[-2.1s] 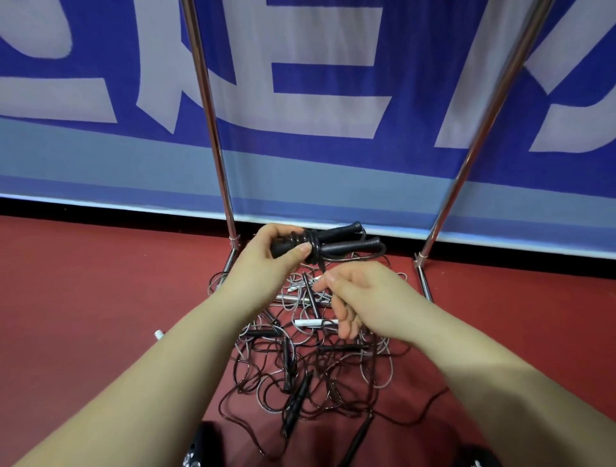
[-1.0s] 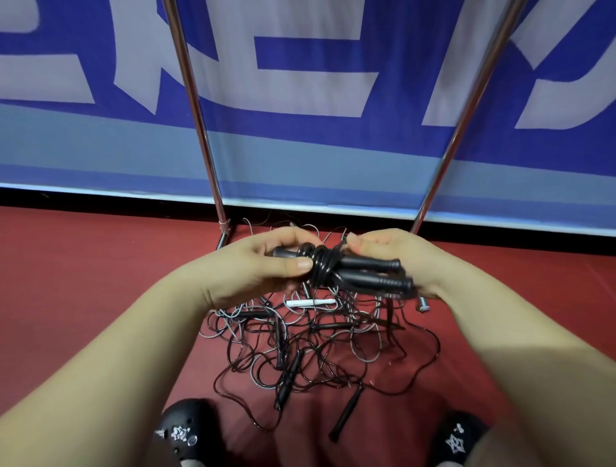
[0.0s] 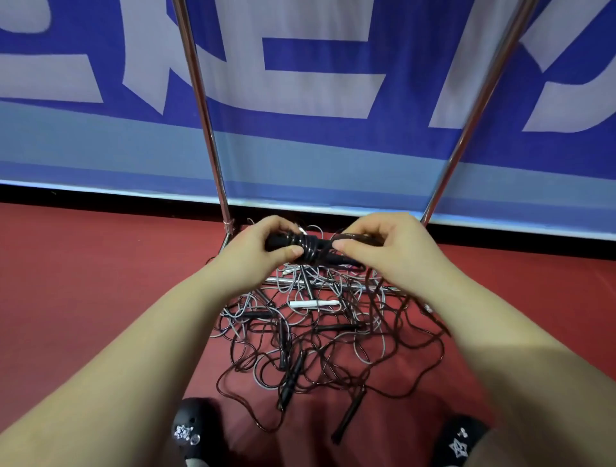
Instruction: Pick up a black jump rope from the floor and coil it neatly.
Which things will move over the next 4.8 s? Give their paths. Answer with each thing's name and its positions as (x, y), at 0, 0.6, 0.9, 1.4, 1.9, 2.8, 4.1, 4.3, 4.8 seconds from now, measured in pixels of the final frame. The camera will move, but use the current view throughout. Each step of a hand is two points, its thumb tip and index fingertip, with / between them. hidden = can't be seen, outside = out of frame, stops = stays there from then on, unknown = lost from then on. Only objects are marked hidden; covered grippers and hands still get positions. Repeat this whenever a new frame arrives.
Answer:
black jump rope: (314, 249) (342, 267) (337, 231) (296, 207) (310, 233) (343, 220) (314, 215) (314, 217) (266, 219)
left hand: (301, 248)/(301, 234) (327, 273)/(338, 248) (319, 242)/(324, 222) (281, 209)/(277, 195) (298, 231)/(296, 217) (332, 227)/(332, 215) (322, 215)/(325, 206) (326, 220)/(316, 185) (260, 201)/(264, 215)
right hand: (331, 241)/(336, 248) (359, 237)/(370, 273) (351, 206)/(361, 227) (313, 240)/(294, 246) (333, 238)/(339, 246) (362, 214)/(353, 210) (323, 214)/(313, 231) (324, 212)/(317, 233) (325, 247)/(332, 269)

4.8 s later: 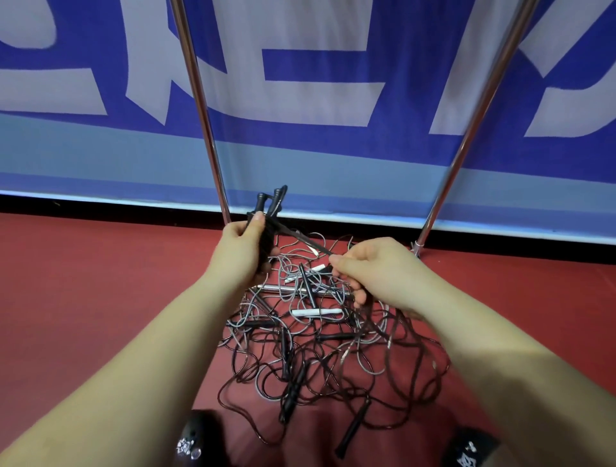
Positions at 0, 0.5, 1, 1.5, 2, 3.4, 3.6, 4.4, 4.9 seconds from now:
black jump rope: (266, 229) (321, 268) (349, 295) (358, 290) (315, 227) (331, 279) (319, 253) (275, 223) (288, 249)
left hand: (259, 211)/(264, 225) (311, 262)/(309, 267) (350, 301)/(349, 288) (347, 315)/(359, 282) (308, 240)/(313, 222) (312, 304)/(335, 268) (304, 277)/(319, 244) (271, 235)/(274, 226) (287, 258)/(285, 234)
right hand: (324, 257)/(332, 279) (362, 253)/(364, 257) (361, 257)/(363, 257) (368, 245)/(371, 246) (325, 264)/(335, 289) (346, 242)/(355, 275) (341, 244)/(337, 267) (302, 271)/(291, 261) (314, 282)/(317, 284)

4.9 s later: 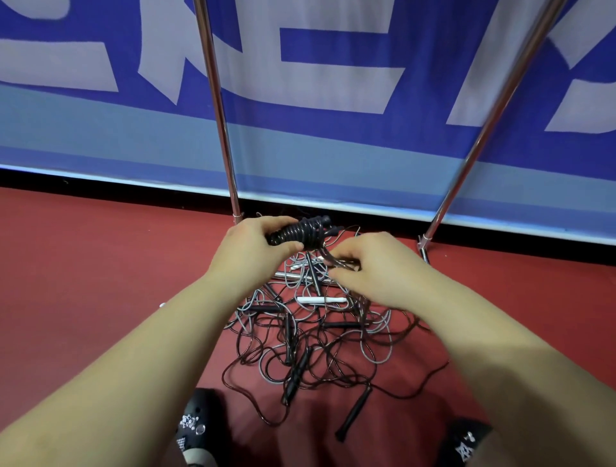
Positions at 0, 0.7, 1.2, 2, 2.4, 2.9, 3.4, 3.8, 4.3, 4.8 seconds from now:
black jump rope: (303, 233) (345, 280) (343, 209) (345, 208) (332, 213) (304, 204) (265, 197) (248, 196) (309, 213) (305, 208)
left hand: (302, 242)/(300, 217) (334, 300)/(359, 265) (339, 218)/(356, 213) (346, 223)/(345, 196) (356, 233)/(348, 199) (331, 203)/(315, 207) (287, 188)/(280, 201) (273, 188)/(265, 199) (331, 215)/(320, 218) (327, 209)/(318, 219)
right hand: (328, 267)/(330, 269) (347, 267)/(360, 272) (367, 196)/(352, 197) (358, 199)/(360, 238) (346, 208)/(348, 237) (346, 251)/(348, 247) (370, 220)/(368, 240) (388, 227)/(392, 251) (340, 241)/(336, 233) (331, 275)/(329, 265)

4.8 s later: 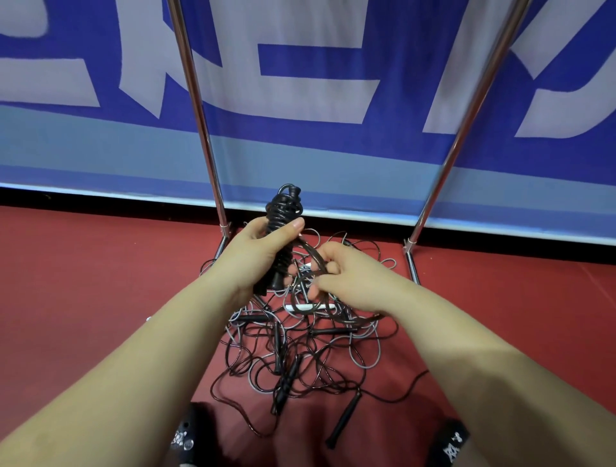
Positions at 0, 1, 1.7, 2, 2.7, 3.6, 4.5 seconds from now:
black jump rope: (282, 220) (288, 229) (301, 260) (335, 295) (308, 217) (307, 247) (336, 294)
left hand: (303, 220)/(295, 229) (282, 243)/(278, 217) (296, 272)/(300, 247) (314, 310)/(325, 280) (290, 230)/(289, 210) (294, 258)/(290, 253) (330, 304)/(318, 273)
right hand: (310, 284)/(308, 274) (312, 277)/(320, 277) (316, 253)/(322, 264) (318, 248)/(330, 263) (336, 218)/(330, 225) (306, 268)/(310, 266) (308, 270)/(323, 268)

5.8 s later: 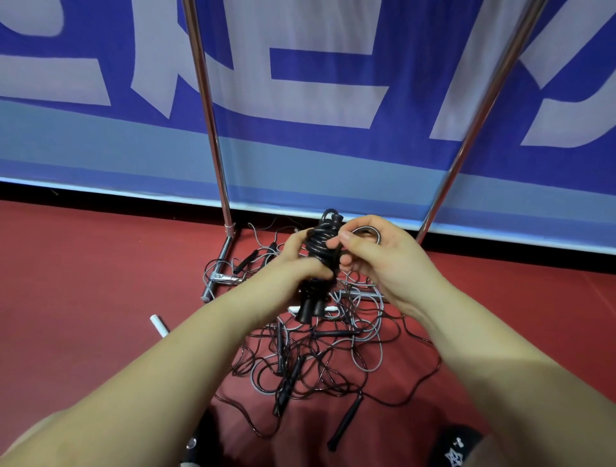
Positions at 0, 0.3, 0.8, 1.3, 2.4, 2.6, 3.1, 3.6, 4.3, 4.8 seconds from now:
black jump rope: (321, 254) (306, 266) (305, 260) (314, 261) (304, 269) (308, 266) (315, 264) (323, 277) (353, 292) (315, 87)
left hand: (342, 274)/(334, 238) (308, 218)/(337, 248) (302, 219)/(320, 232) (317, 220)/(321, 221) (312, 222)/(336, 238) (312, 212)/(331, 233) (298, 204)/(337, 243) (337, 232)/(343, 257) (373, 231)/(372, 235) outside
right hand: (338, 234)/(341, 232) (317, 259)/(320, 240) (318, 251)/(326, 223) (344, 216)/(344, 211) (320, 238)/(312, 202) (329, 230)/(334, 225) (322, 223)/(317, 219) (374, 202)/(369, 210) (379, 187)/(380, 195) outside

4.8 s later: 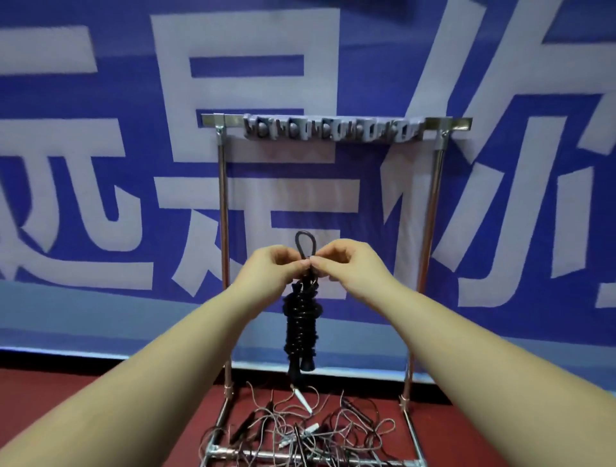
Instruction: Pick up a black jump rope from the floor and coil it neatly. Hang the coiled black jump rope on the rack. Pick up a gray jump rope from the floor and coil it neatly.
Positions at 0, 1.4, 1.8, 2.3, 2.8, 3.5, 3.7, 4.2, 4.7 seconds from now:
black jump rope: (302, 320) (238, 179) (252, 180) (252, 180) (252, 180) hidden hidden hidden hidden
left hand: (311, 262)/(308, 267) (242, 144)/(246, 151) (249, 158)/(239, 139) (278, 253)/(271, 225) (292, 379)/(289, 347) outside/(246, 452) outside outside outside
right hand: (308, 258)/(312, 259) (252, 146)/(254, 147) (264, 165)/(266, 142) (302, 257)/(302, 224) (313, 376)/(315, 340) outside/(289, 448) outside outside outside

